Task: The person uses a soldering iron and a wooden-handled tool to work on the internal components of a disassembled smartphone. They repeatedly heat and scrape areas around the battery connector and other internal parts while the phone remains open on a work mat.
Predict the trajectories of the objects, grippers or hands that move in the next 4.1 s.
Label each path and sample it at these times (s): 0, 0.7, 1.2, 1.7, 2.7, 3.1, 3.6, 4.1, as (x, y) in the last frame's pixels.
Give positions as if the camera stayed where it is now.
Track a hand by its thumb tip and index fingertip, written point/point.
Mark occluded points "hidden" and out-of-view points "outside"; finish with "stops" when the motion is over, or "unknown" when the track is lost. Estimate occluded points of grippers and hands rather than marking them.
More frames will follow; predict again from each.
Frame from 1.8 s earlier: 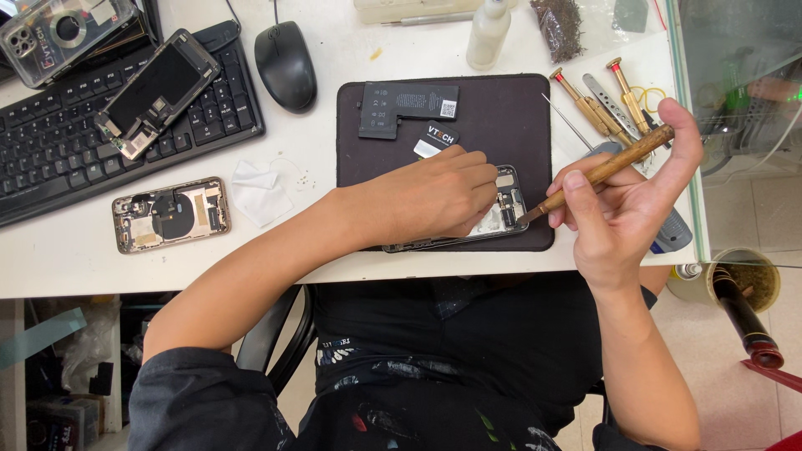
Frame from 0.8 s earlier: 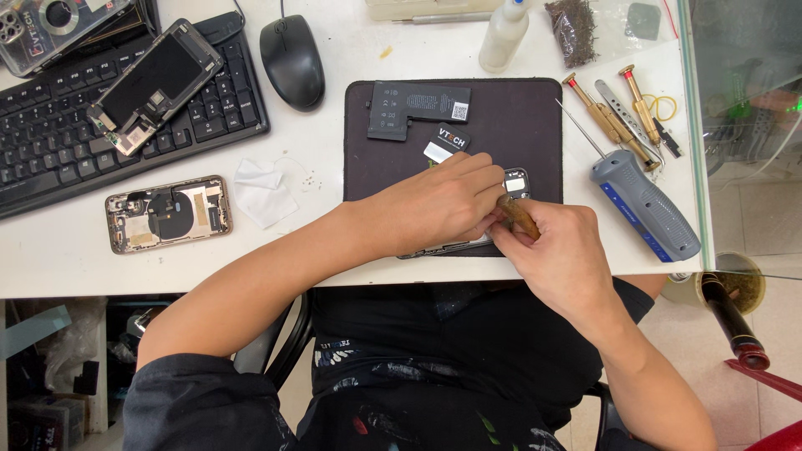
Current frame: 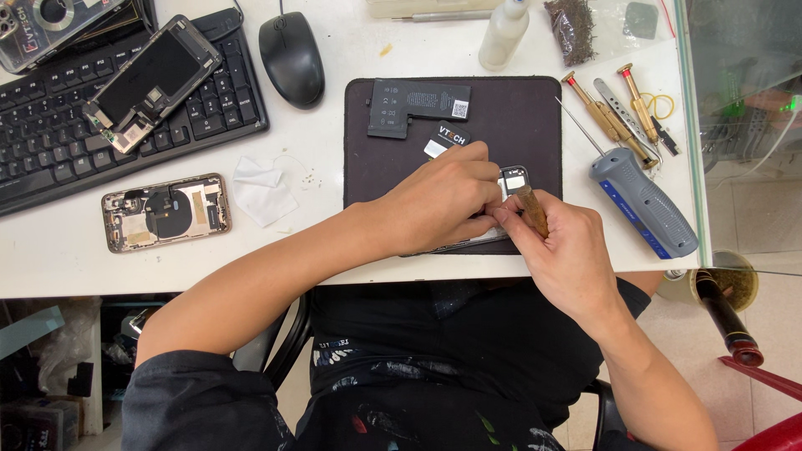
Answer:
wooden-handled scraper tool: (531, 210) (523, 218) (532, 209) (564, 213) (615, 329) (558, 372) (637, 323) (633, 232)
left hand: (495, 224)/(482, 217) (495, 219)/(491, 208) (493, 215)/(489, 205) (504, 234)/(508, 203) (485, 395)/(465, 375) (510, 347)/(501, 304) (474, 382)/(477, 361) (452, 254)/(438, 171)
right hand: (501, 210)/(511, 213) (492, 225)/(515, 229) (501, 210)/(511, 214) (518, 218)/(512, 222) (568, 316)/(544, 301) (524, 368)/(507, 333) (595, 316)/(579, 292) (603, 224)/(611, 203)

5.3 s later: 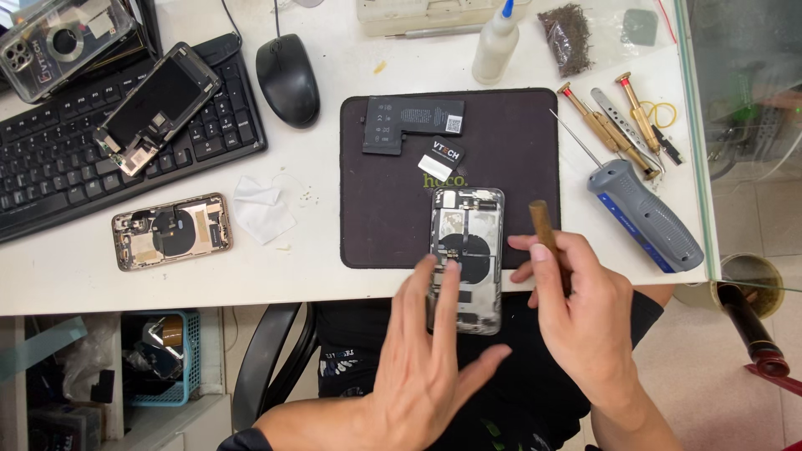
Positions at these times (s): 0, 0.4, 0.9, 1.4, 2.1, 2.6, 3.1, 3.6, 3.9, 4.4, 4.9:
wooden-handled scraper tool: (548, 244) (506, 188) (626, 248) (561, 222) (555, 215) (550, 212) (552, 212) (550, 210) (553, 211) (542, 209) (543, 211)
open dark-framed smartphone: (466, 261) (477, 254) (482, 247) (514, 219) stops
left hand: (501, 354)/(448, 265) (543, 358)/(542, 298) (443, 280)/(428, 195) (488, 284)/(447, 197) (481, 290)/(444, 207) stops
right hand: (537, 244)/(528, 238) (501, 189)/(492, 196) (628, 245)/(618, 238) (525, 212)/(607, 192) (526, 206)/(613, 187) (521, 201)/(595, 183) (526, 200)/(607, 181) (523, 198)/(598, 179) (526, 198)/(608, 180) (516, 200)/(588, 180) (519, 199)/(592, 179)

